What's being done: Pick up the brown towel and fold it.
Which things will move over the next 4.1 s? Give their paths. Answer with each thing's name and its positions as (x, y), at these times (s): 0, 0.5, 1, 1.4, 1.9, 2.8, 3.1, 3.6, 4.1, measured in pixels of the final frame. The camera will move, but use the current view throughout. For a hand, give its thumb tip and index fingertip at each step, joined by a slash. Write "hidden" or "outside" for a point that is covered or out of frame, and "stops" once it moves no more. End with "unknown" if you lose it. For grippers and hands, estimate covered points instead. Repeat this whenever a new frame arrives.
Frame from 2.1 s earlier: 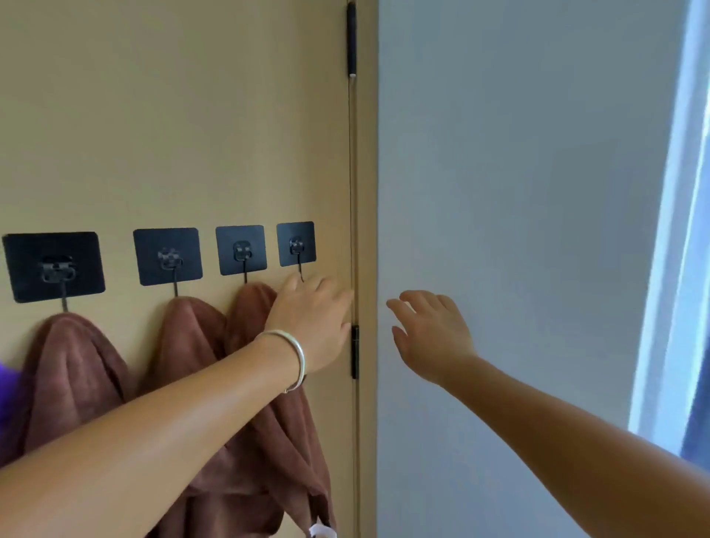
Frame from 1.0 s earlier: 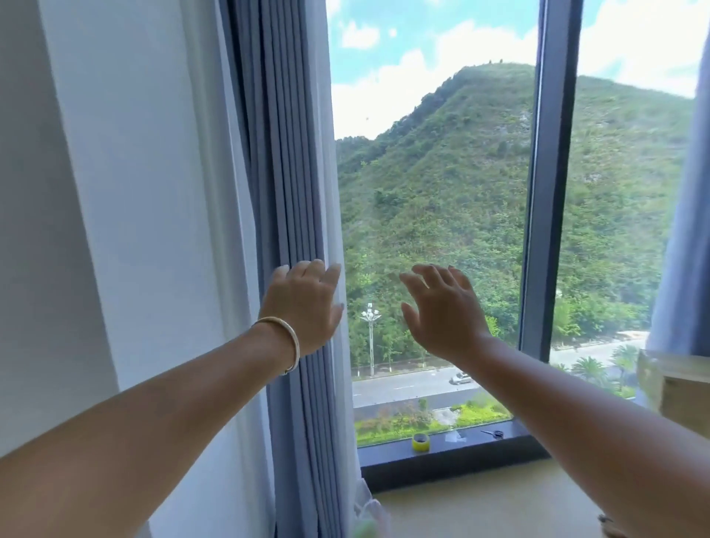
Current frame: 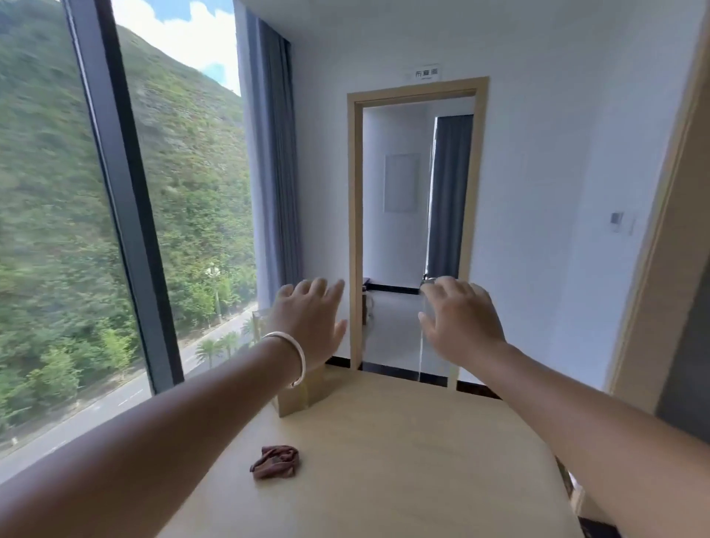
left hand: (350, 315)/(341, 274) (419, 268)/(416, 242) (471, 263)/(468, 244) (499, 252)/(492, 237) (508, 246)/(503, 234) (474, 233)/(470, 226) (449, 230)/(443, 223) (396, 238)/(387, 231) (334, 252)/(323, 246)
right hand: (422, 312)/(425, 289) (475, 271)/(481, 257) (515, 264)/(520, 252) (541, 253)/(545, 239) (551, 248)/(554, 236) (501, 235)/(502, 227) (473, 228)/(471, 221) (409, 232)/(405, 225) (346, 244)/(339, 238)

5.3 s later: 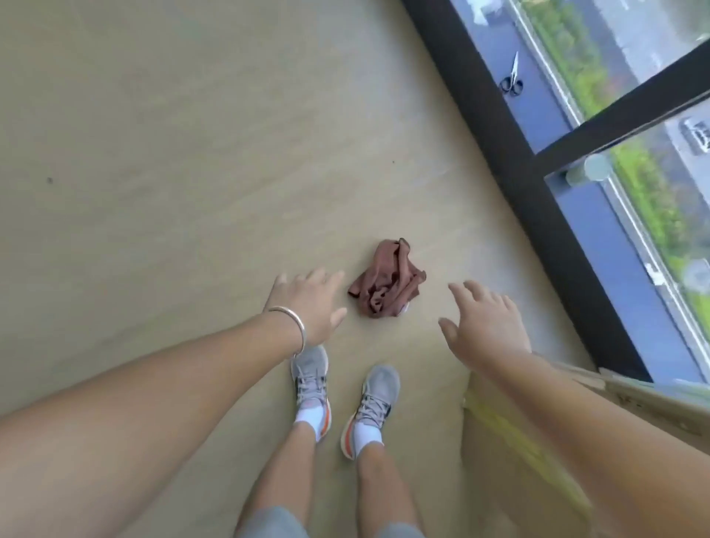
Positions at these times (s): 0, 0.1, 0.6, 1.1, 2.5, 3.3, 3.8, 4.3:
brown towel: (387, 280) (387, 280) (387, 280) (388, 280) (241, 227) (275, 241) (253, 273) (233, 276)
left hand: (344, 303)/(339, 265) (350, 300)/(345, 271) (373, 271)/(368, 249) (359, 269)/(372, 241) (266, 330)/(263, 318) (266, 302)/(266, 291) (272, 343)/(263, 347) (190, 360)/(202, 356)
right hand: (441, 314)/(451, 280) (428, 307)/(437, 280) (415, 287)/(420, 273) (417, 284)/(417, 281) (349, 290)/(338, 277) (317, 274)/(305, 259) (328, 309)/(324, 313) (284, 313)/(289, 310)

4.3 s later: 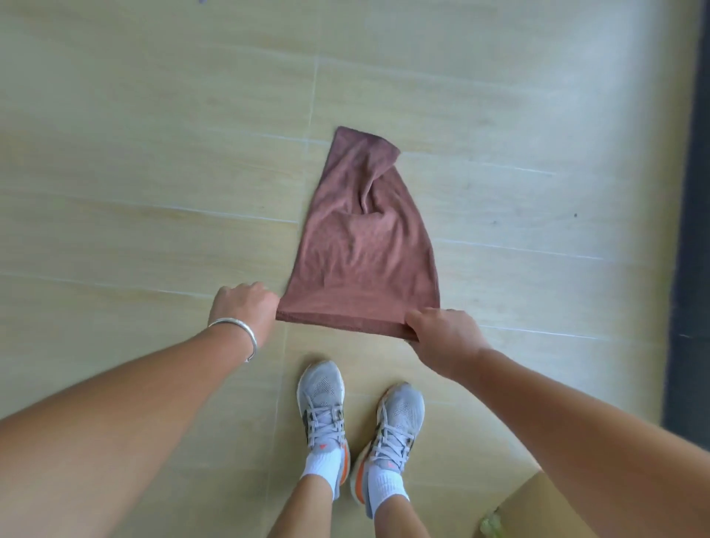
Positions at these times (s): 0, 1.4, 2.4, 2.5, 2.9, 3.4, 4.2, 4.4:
brown towel: (362, 238) (339, 207) (344, 258) (344, 203) (344, 203) (344, 203) (372, 241) (415, 186)
left hand: (255, 307)/(267, 309) (209, 327)/(212, 325) (312, 209)/(310, 186) (324, 251)/(321, 226) (319, 204)/(315, 176) (306, 264)/(302, 241) (266, 203)/(277, 210) (209, 57)/(263, 88)
right hand: (405, 327)/(412, 326) (472, 312)/(463, 309) (387, 205)/(378, 189) (383, 236)/(378, 218) (380, 188)/(381, 161) (383, 273)/(379, 242) (476, 215)/(467, 203) (673, 84)/(625, 100)

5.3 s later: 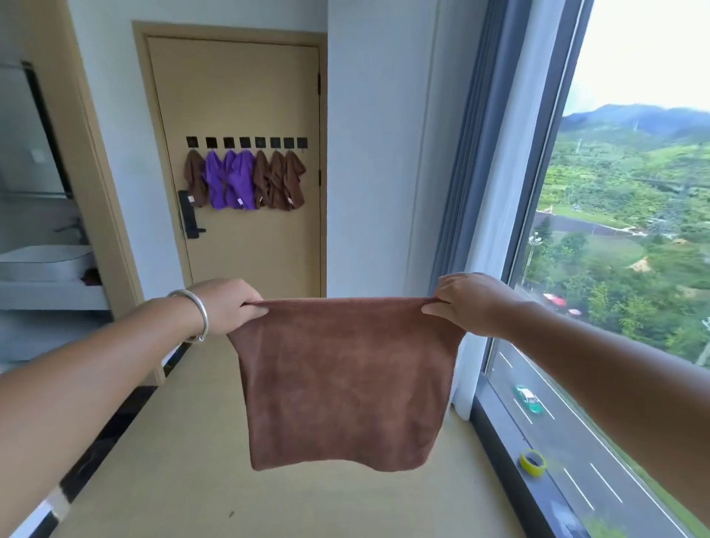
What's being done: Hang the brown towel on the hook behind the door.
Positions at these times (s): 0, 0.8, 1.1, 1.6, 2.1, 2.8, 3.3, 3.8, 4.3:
brown towel: (346, 379) (288, 318) (274, 329) (283, 261) (280, 243) (254, 209) (257, 201) (266, 194) (266, 186)
left hand: (265, 305)/(243, 324) (187, 213)/(165, 235) (184, 228)/(168, 248) (218, 186)/(207, 201) (228, 188)/(219, 198) (216, 173)/(209, 180) (225, 172)/(218, 178) (238, 170)/(233, 175) (244, 163)/(241, 168)
right hand: (422, 304)/(442, 313) (362, 217)/(389, 234) (337, 224)/(361, 238) (331, 185)/(345, 198) (319, 190)/(331, 200) (285, 172)/(294, 180) (283, 172)/(293, 179) (288, 171)/(296, 178) (290, 163)/(296, 168)

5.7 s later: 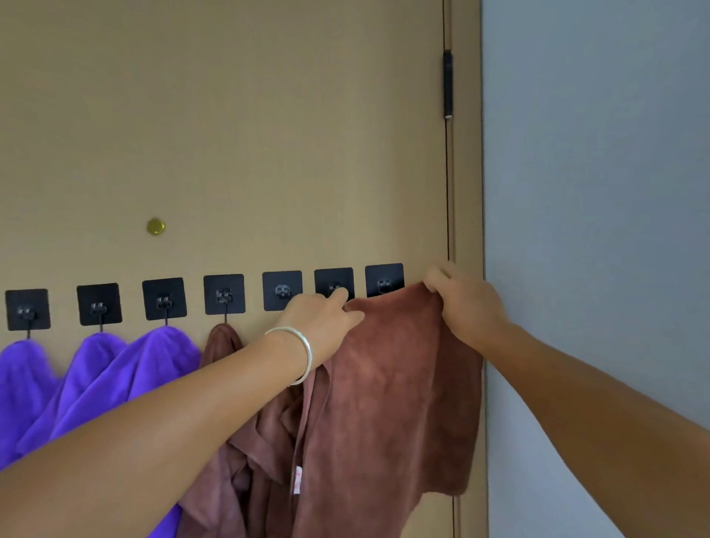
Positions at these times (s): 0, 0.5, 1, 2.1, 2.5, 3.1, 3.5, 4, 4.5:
brown towel: (383, 416) (399, 400) (404, 419) (365, 427) stops
left hand: (327, 322)/(353, 307) (358, 331)/(361, 331) (383, 373)/(383, 367) (253, 405)/(249, 396) (270, 448)/(298, 416) (130, 458)/(141, 446) (150, 483)/(177, 460) (43, 489)/(68, 451) (105, 477)/(148, 435)
right hand: (449, 297)/(434, 294) (404, 306)/(418, 298) (414, 375)/(416, 365) (358, 358)/(348, 351) (350, 426)/(351, 418) (222, 438)/(226, 432) (186, 401)/(188, 402) (106, 457)/(118, 417) (156, 446)/(162, 418)

